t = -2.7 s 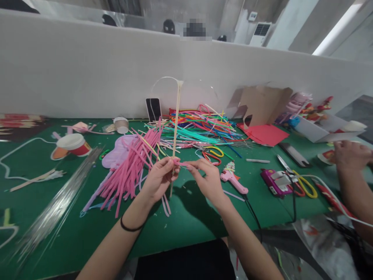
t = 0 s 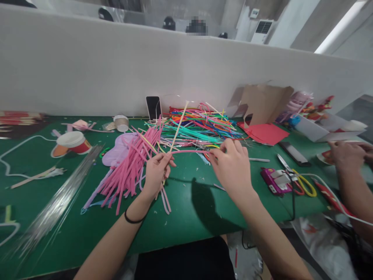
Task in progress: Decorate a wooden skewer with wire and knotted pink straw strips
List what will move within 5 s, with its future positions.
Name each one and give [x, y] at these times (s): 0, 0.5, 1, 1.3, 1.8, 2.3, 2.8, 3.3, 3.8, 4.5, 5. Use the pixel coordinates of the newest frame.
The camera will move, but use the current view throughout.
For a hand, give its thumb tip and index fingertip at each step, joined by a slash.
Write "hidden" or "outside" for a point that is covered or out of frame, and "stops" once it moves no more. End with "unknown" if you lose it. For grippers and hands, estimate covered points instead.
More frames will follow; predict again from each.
wooden skewer with wire loops: [172, 149] [176, 149] [173, 153] [179, 155] [179, 151] [177, 149] [177, 149] [176, 143] [172, 140] [173, 149] [179, 142]
pink straw strip: [192, 152] [188, 162] [193, 138] [196, 145] [189, 156] [185, 164] [183, 157] [180, 158] [176, 159] [177, 156] [180, 153]
left hand: [172, 153]/[173, 160] [175, 156]/[176, 163] [174, 155]/[175, 163] [178, 157]/[179, 166] [177, 157]/[179, 166] [176, 157]/[178, 165] [175, 155]/[176, 160] [176, 155]/[174, 159] [174, 160]/[171, 164] [174, 163]/[169, 166] [177, 157]/[176, 158]
right hand: [212, 152]/[211, 157] [201, 148]/[189, 140] [223, 140]/[227, 125] [211, 142]/[206, 137] [197, 166]/[189, 150] [184, 164]/[183, 169] [185, 161]/[179, 158] [180, 159]/[178, 158] [177, 159]/[173, 157] [179, 156]/[172, 154] [181, 152]/[178, 150]

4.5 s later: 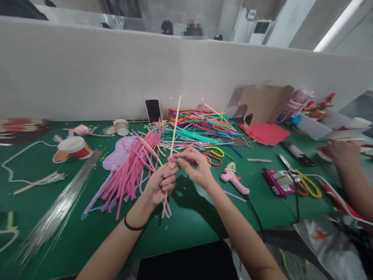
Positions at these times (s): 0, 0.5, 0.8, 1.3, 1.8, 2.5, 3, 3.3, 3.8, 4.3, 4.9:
wooden skewer with wire loops: [172, 152] [177, 145] [175, 147] [176, 147] [172, 148] [167, 145] [168, 144] [183, 147] [187, 150] [194, 153] [189, 148]
pink straw strip: [176, 159] [179, 156] [176, 155] [174, 155] [173, 154] [173, 162] [176, 167] [177, 165] [176, 166] [177, 168] [174, 162]
left hand: [174, 166]/[168, 169] [176, 160]/[175, 161] [177, 162]/[173, 156] [174, 161]/[173, 156] [170, 156]/[172, 158] [169, 158]/[168, 158] [166, 161]/[168, 160] [172, 166]/[173, 163] [175, 168]/[175, 165] [175, 172]/[176, 167] [173, 168]/[173, 165]
right hand: [178, 160]/[171, 157] [180, 155]/[176, 153] [178, 156]/[174, 154] [179, 152]/[176, 153] [177, 153]/[173, 153] [180, 169]/[174, 164] [185, 173]/[180, 168] [181, 167]/[179, 164] [178, 166]/[176, 165] [176, 168]/[179, 170] [175, 164]/[175, 165]

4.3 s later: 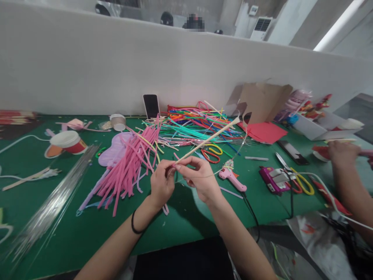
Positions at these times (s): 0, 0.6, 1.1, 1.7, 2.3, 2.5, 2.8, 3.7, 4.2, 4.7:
wooden skewer with wire loops: [194, 150] [188, 145] [160, 143] [165, 148] [164, 146] [163, 146] [160, 147] [150, 137] [163, 141] [166, 143]
pink straw strip: [176, 165] [173, 159] [180, 165] [188, 172] [186, 165] [190, 166] [189, 162] [182, 158] [202, 150] [204, 149]
scissors with one red and one yellow handle: [208, 152] [208, 152] [208, 152] [207, 152] [224, 144] [221, 135] [234, 137] [192, 175] stops
left hand: [174, 169]/[174, 164] [172, 165]/[172, 162] [162, 151]/[162, 154] [166, 153]/[168, 154] [167, 153]/[166, 153] [166, 152]/[164, 155] [162, 151]/[159, 156] [156, 152]/[153, 152] [163, 153]/[163, 157] [168, 156]/[166, 157]
right hand: [176, 165]/[178, 167] [174, 161]/[174, 162] [222, 169]/[220, 166] [210, 155]/[214, 154] [223, 146]/[231, 130] [222, 143]/[230, 123] [225, 139]/[231, 124] [189, 180]/[191, 164] [192, 147]/[189, 152] [196, 145]/[192, 148]

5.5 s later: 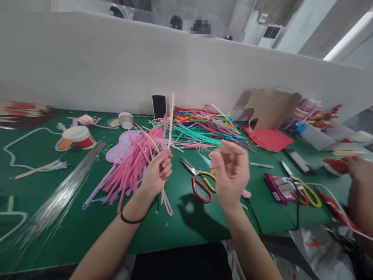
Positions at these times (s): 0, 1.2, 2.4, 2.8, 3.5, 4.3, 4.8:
wooden skewer with wire loops: [169, 146] [174, 150] [178, 153] [178, 155] [176, 154] [164, 151] [165, 153]
pink straw strip: [168, 152] [195, 143] [196, 164] [201, 168] [193, 168] [189, 171] [177, 179]
scissors with one red and one yellow handle: [199, 180] [199, 180] [199, 180] [199, 180] [199, 180] [200, 181] [206, 176]
left hand: [168, 150]/[170, 158] [171, 155]/[174, 160] [176, 158]/[177, 161] [182, 158]/[178, 164] [179, 156]/[177, 167] [163, 149]/[165, 158] [164, 151]/[161, 157]
right hand: [215, 155]/[220, 145] [192, 139]/[187, 149] [193, 159]/[188, 163] [196, 162]/[191, 167] [187, 168]/[182, 169] [198, 185]/[199, 170] [205, 179]/[205, 165]

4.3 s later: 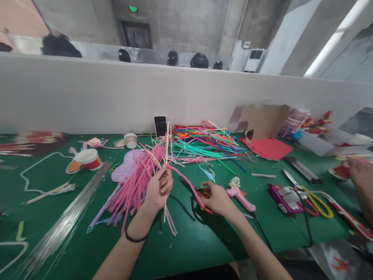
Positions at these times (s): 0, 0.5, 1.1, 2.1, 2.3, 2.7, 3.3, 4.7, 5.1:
wooden skewer with wire loops: [166, 167] [167, 169] [174, 172] [172, 170] [172, 171] [169, 173] [163, 157] [182, 162] [182, 165]
pink straw strip: [191, 185] [180, 194] [188, 204] [200, 196] [202, 190] [198, 169] [178, 195] stops
scissors with one red and one yellow handle: [202, 195] [207, 189] [202, 183] [193, 192] [191, 190] [187, 190] [199, 193] [213, 198] [213, 198]
left hand: [166, 165]/[168, 174] [166, 167]/[164, 174] [174, 172]/[174, 175] [175, 170]/[172, 179] [176, 171]/[174, 177] [171, 167]/[172, 176] [166, 168]/[172, 174] [179, 178]/[181, 178] [180, 175]/[181, 182]
right hand: [202, 199]/[201, 184] [207, 193]/[206, 179] [201, 188]/[198, 174] [192, 196]/[193, 178] [192, 194]/[191, 181] [184, 189]/[188, 186] [200, 193]/[203, 183] [183, 177]/[181, 177] [182, 173]/[181, 175]

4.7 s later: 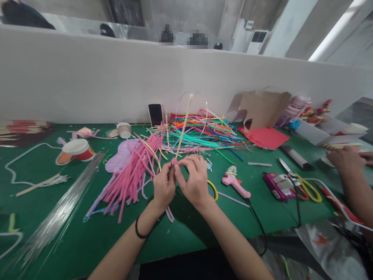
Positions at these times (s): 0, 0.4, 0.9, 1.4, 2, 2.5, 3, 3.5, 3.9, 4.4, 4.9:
wooden skewer with wire loops: [178, 152] [178, 155] [173, 153] [176, 154] [170, 153] [172, 155] [176, 157] [174, 170] [173, 166] [174, 160] [174, 159]
left hand: [175, 168]/[177, 168] [175, 165]/[177, 172] [174, 162]/[177, 168] [177, 163]/[175, 159] [176, 163]/[173, 160] [176, 163]/[174, 160] [179, 166]/[178, 163] [174, 163]/[175, 162] [175, 164]/[177, 165] [177, 162]/[178, 165] [180, 166]/[176, 167]
right hand: [178, 167]/[177, 167] [178, 163]/[177, 165] [176, 162]/[174, 162] [179, 164]/[178, 163] [174, 164]/[175, 162] [176, 165]/[175, 163] [179, 167]/[180, 170] [176, 167]/[174, 166] [171, 172]/[168, 179] stops

